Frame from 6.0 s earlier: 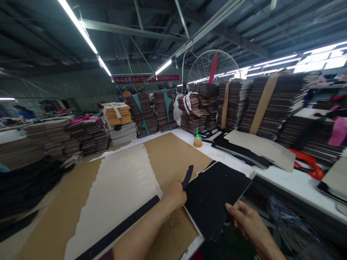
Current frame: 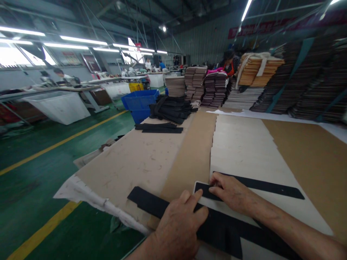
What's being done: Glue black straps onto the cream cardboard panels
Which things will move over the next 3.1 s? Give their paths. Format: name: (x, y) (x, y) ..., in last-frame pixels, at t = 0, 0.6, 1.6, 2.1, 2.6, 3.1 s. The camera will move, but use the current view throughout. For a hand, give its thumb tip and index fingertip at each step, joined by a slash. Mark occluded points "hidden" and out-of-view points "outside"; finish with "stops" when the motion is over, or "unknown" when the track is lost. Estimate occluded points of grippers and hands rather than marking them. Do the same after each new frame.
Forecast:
bunch of black straps: (182, 219) (177, 213) hidden hidden hidden (179, 203)
black strap: (241, 202) (247, 201) (235, 202) (232, 200) (233, 199) (241, 201)
left hand: (198, 235)/(206, 213) (192, 230)/(206, 210) unknown
right hand: (212, 189)/(211, 188) (256, 207)/(251, 196) (302, 223)/(303, 220) (296, 216)/(300, 218) (304, 226)/(280, 213) (281, 230)/(243, 199)

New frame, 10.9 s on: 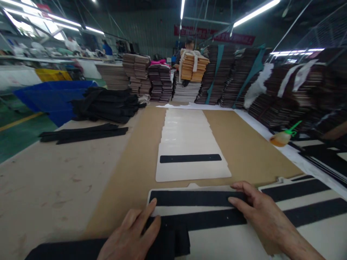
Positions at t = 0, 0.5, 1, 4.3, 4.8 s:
bunch of black straps: (117, 249) hidden hidden (125, 194) (130, 227)
cream panel with black back: (191, 160) (191, 160) (191, 160) (189, 158) (192, 178)
black strap: (198, 198) (191, 196) (189, 196) hidden hidden
right hand: (231, 196)/(230, 188) (231, 190)/(230, 185) (236, 198)/(223, 195) (232, 186)/(229, 177) unknown

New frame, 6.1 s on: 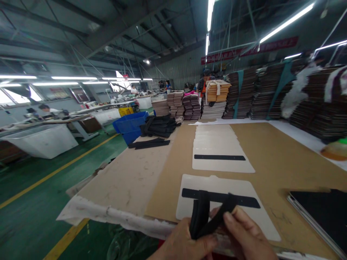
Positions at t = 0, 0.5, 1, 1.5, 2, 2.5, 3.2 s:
bunch of black straps: (198, 224) (168, 201) (171, 200) (172, 200) (172, 200) (168, 199) (165, 199)
black strap: hidden (242, 182) (220, 184) (217, 184) stops
left hand: (220, 237)/(215, 255) (182, 202)/(192, 199) (187, 202)/(191, 194) (186, 204)/(191, 193) (187, 205)/(191, 193) (182, 203)/(191, 191) (180, 201)/(190, 190)

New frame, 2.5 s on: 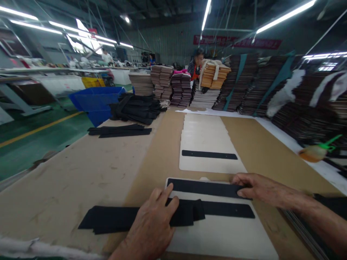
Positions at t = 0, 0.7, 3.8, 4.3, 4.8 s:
bunch of black straps: (144, 217) (140, 218) (152, 176) (128, 238) outside
cream panel with black back: (210, 156) (210, 156) (211, 156) (210, 200) (213, 226)
black strap: (209, 188) (205, 186) (336, 214) stops
left hand: (164, 222)/(177, 201) (162, 218)/(176, 199) (176, 172)/(179, 164) (155, 240)/(169, 212) outside
right hand: (239, 193)/(234, 190) (238, 188)/(239, 186) (273, 179)/(262, 164) (252, 242)/(243, 214) outside/(208, 243)

